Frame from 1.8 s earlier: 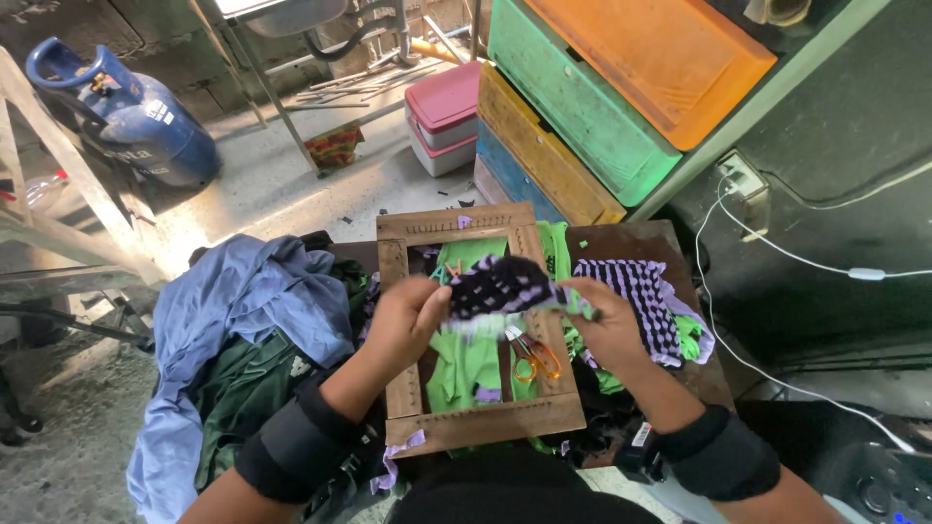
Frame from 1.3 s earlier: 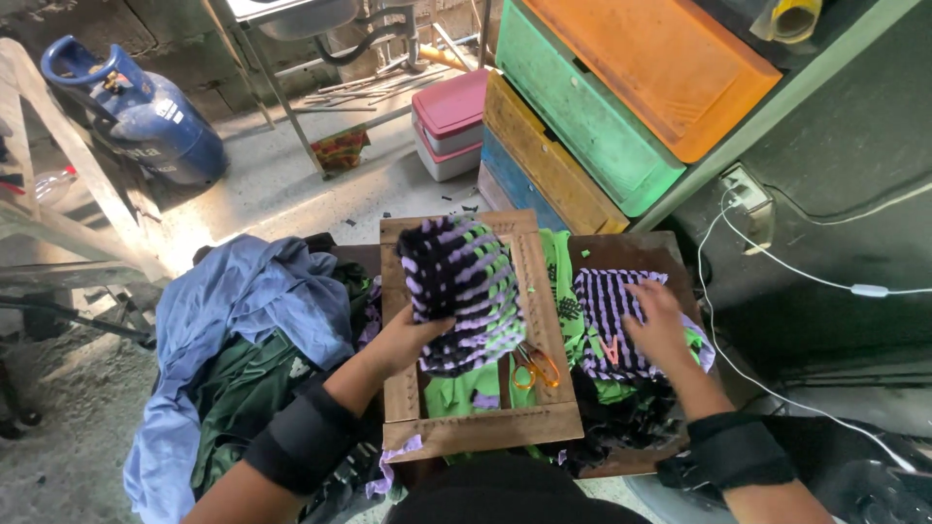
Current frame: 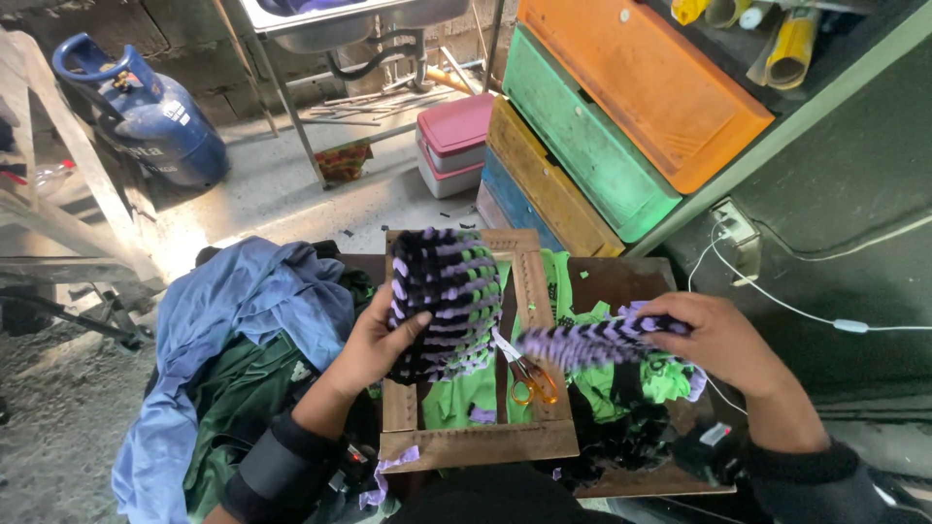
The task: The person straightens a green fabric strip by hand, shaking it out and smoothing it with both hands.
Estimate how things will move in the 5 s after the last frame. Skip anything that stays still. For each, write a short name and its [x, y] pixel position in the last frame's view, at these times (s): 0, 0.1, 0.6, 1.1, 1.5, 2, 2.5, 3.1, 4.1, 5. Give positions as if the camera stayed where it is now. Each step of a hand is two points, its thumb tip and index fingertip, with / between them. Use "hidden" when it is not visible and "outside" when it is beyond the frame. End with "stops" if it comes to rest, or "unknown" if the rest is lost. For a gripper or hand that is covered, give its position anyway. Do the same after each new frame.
green, purple and black woven mat: [444, 303] [436, 303] [357, 264] [378, 258] [402, 241] [430, 222] [456, 204] [474, 280] [482, 392] [402, 252]
purple and black striped woven mat: [597, 341] [593, 371] [487, 307] [510, 298] [470, 254] [445, 260] [465, 293] [464, 328] hidden [456, 320]
left hand: [428, 320]/[430, 290] [417, 309]/[413, 265] [356, 304]/[313, 279] [362, 322]/[382, 281] [432, 315]/[435, 295] [407, 298]/[395, 249] [416, 305]/[415, 288] [413, 343]/[420, 310] [455, 405]/[464, 375] [389, 349]/[383, 322]
right hand: [651, 339]/[640, 311] [635, 327]/[617, 299] [552, 267]/[521, 246] [519, 234]/[511, 209] [549, 195]/[525, 169] [513, 252]/[494, 227] [513, 262]/[524, 235] [522, 308]/[524, 281] [504, 398]/[501, 384] [526, 296]/[515, 283]

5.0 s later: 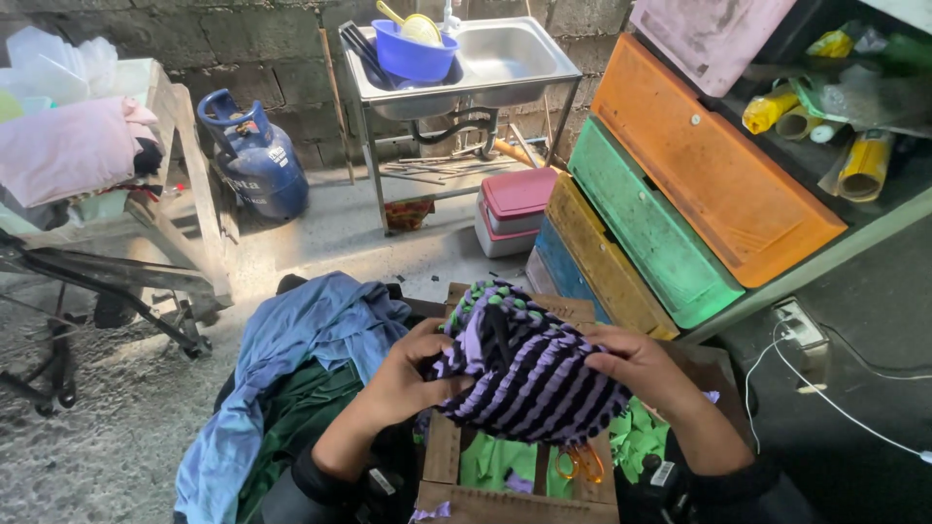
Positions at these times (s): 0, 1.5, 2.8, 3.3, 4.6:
green, purple and black woven mat: [484, 298] [511, 318] [636, 332] [643, 381] [603, 404]
purple and black striped woven mat: [527, 371] [514, 369] [463, 362] [454, 353] [490, 348]
left hand: [464, 387]/[463, 360] [428, 364]/[418, 307] [420, 350]/[410, 331] [399, 321]/[394, 302] [463, 343]/[493, 337]
right hand: [593, 360]/[581, 346] [577, 360]/[582, 324] [677, 324]/[655, 294] [704, 344]/[655, 296] [634, 363]/[627, 347]

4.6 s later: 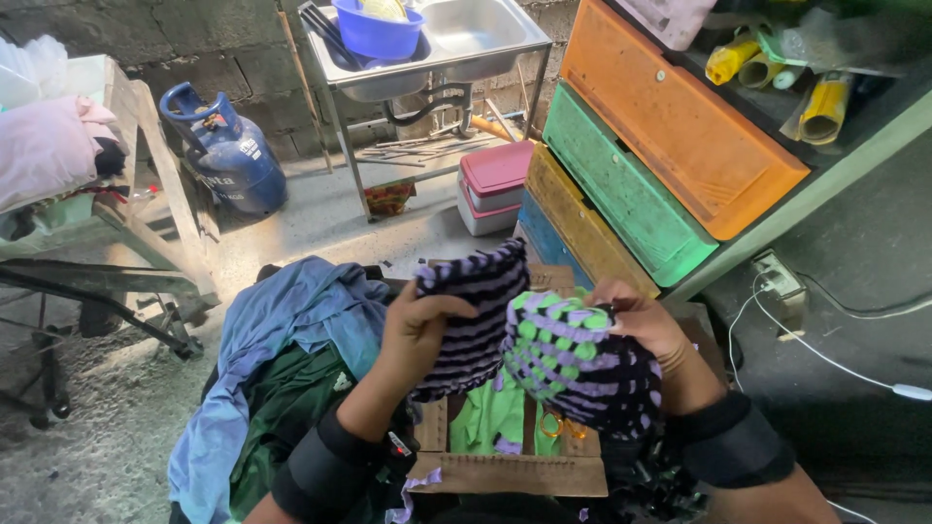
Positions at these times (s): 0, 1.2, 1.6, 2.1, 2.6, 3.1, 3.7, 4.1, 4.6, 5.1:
green, purple and black woven mat: [582, 364] [512, 353] [527, 346] [509, 386] [535, 411] [589, 334] [495, 327] [504, 321] [492, 325] [472, 273]
purple and black striped woven mat: [466, 317] [511, 283] [506, 298] [496, 347] [490, 363] [424, 299] [490, 277] [482, 270] [457, 265] [467, 227]
left hand: [439, 316]/[467, 306] [483, 345]/[475, 314] [465, 333]/[468, 322] [485, 382]/[504, 364] [450, 340]/[468, 319] [392, 295]/[405, 276] [451, 372]/[451, 326] [442, 354]/[429, 329] [424, 325]/[407, 309] [397, 291]/[390, 280]
right hand: [609, 321]/[602, 306] [563, 343]/[560, 321] [581, 351]/[590, 311] [532, 398]/[537, 366] [578, 386]/[565, 367] [610, 313]/[588, 290] [547, 304]/[533, 283] [560, 274]/[552, 258] [558, 293]/[551, 272] [526, 281]/[525, 254]

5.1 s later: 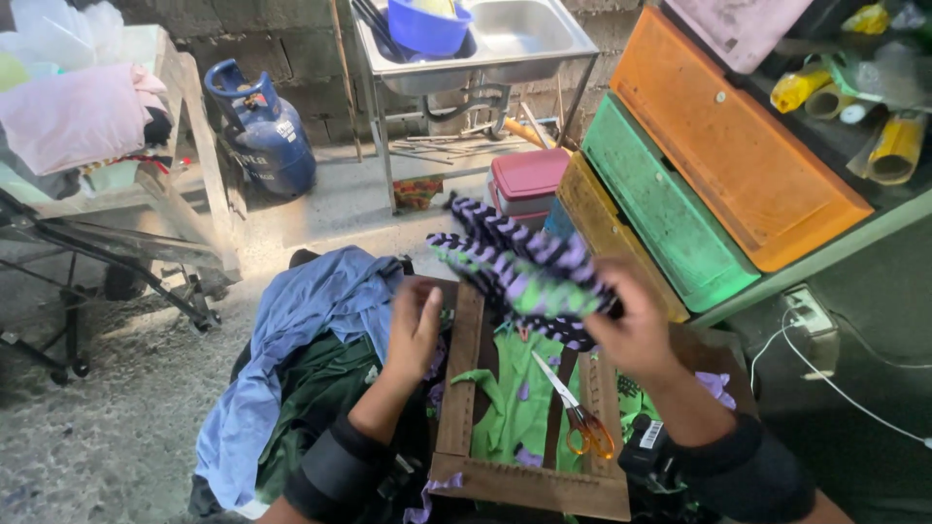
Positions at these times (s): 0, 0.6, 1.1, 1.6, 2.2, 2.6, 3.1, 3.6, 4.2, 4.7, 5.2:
green, purple and black woven mat: [524, 287] [497, 263] [443, 318] [530, 337] [531, 334] [512, 373] [539, 383] [552, 390] [544, 409] [537, 437] [755, 412]
purple and black striped woven mat: [524, 240] [523, 343] [668, 307] [579, 238] [572, 255] [541, 290] [578, 324] [560, 321] [582, 367] [586, 407] hidden
left hand: [440, 295]/[432, 282] [498, 361]/[499, 331] [421, 308]/[411, 268] [479, 320]/[481, 295] [484, 330]/[485, 294] [481, 314]/[484, 299] [505, 339]/[515, 334] [518, 346]/[532, 337] [528, 405]/[550, 379] [521, 439]/[545, 396] [489, 461]/[504, 425]
right hand: [580, 301]/[583, 274] [560, 352]/[558, 301] [668, 301]/[693, 270] [585, 324]/[577, 302] [562, 355]/[585, 305] [553, 394]/[568, 359] [620, 385]/[648, 367] [658, 377]/[654, 366] [663, 407]/[660, 393] [617, 459]/[617, 418] [792, 411]/[808, 391]

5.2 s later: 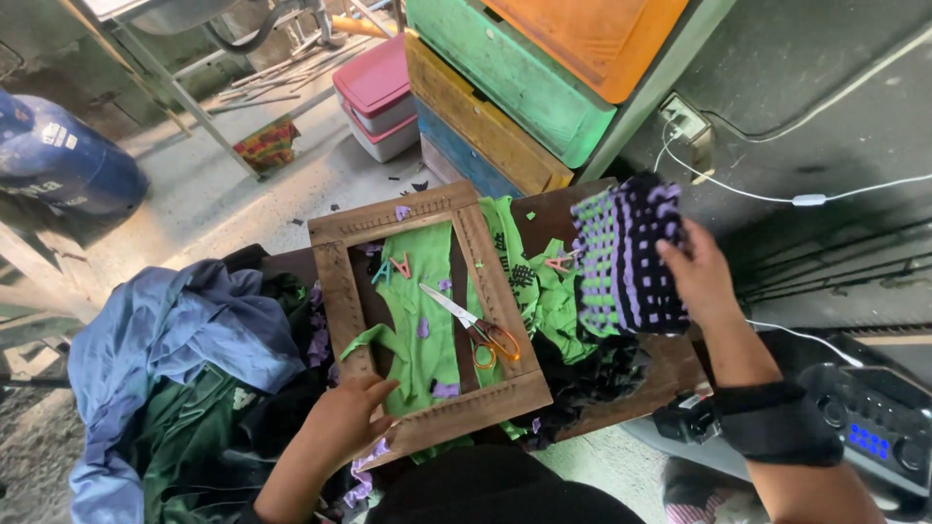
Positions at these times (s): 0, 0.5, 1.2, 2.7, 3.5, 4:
green, purple and black woven mat: [629, 259] [561, 256] stops
green fabric strip with black print: [623, 289] [623, 289] [623, 289] [535, 239] [564, 265] [478, 297]
left hand: [392, 424]/[399, 380] [381, 437]/[382, 402] [401, 440]/[401, 406] [415, 438]/[418, 403] [497, 280]/[487, 274] [469, 435]/[486, 415]
right hand: [659, 245]/[671, 217] [589, 332]/[602, 308] [559, 345]/[553, 325] [581, 287]/[571, 277] [582, 287]/[576, 277] [513, 290]/[507, 282]

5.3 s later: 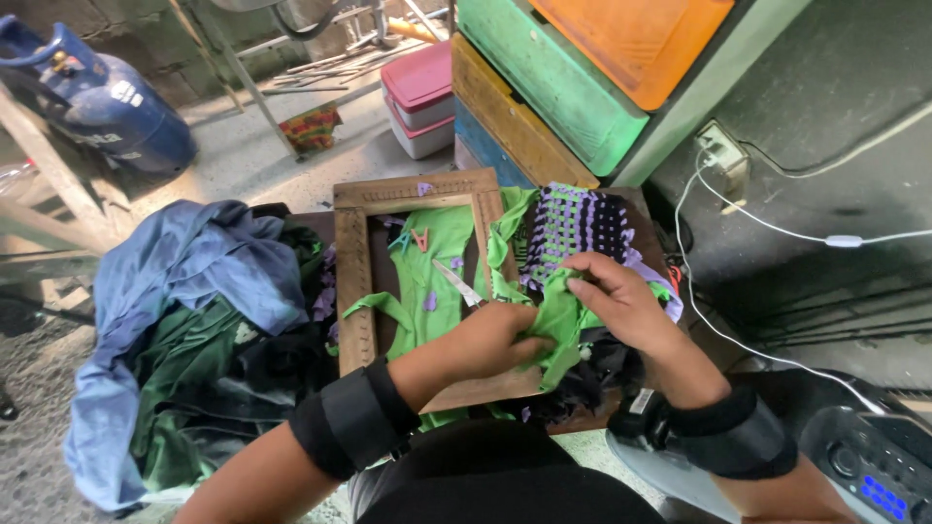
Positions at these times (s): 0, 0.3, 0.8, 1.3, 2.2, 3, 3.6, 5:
orange-handled scissors: [466, 291] [466, 291] [466, 291] [466, 291] [466, 291] [466, 291] [466, 291] [476, 308]
plain green fabric strip: [559, 320] [521, 321] [524, 312] [502, 346] [479, 330] [502, 361] [437, 376] [430, 371]
left hand: [550, 354]/[537, 341] [517, 331]/[508, 332] [453, 335]/[442, 325] [484, 360]/[490, 336] [499, 367]/[477, 353] [470, 381]/[481, 372] [448, 335]/[463, 322] [442, 355]/[438, 341]
right hand: [573, 287]/[564, 270] [557, 318]/[544, 283] [589, 292]/[580, 287] [538, 350]/[533, 336] [512, 343]/[509, 336] [550, 336]/[543, 319] [514, 362]/[505, 354] [506, 342]/[506, 334]

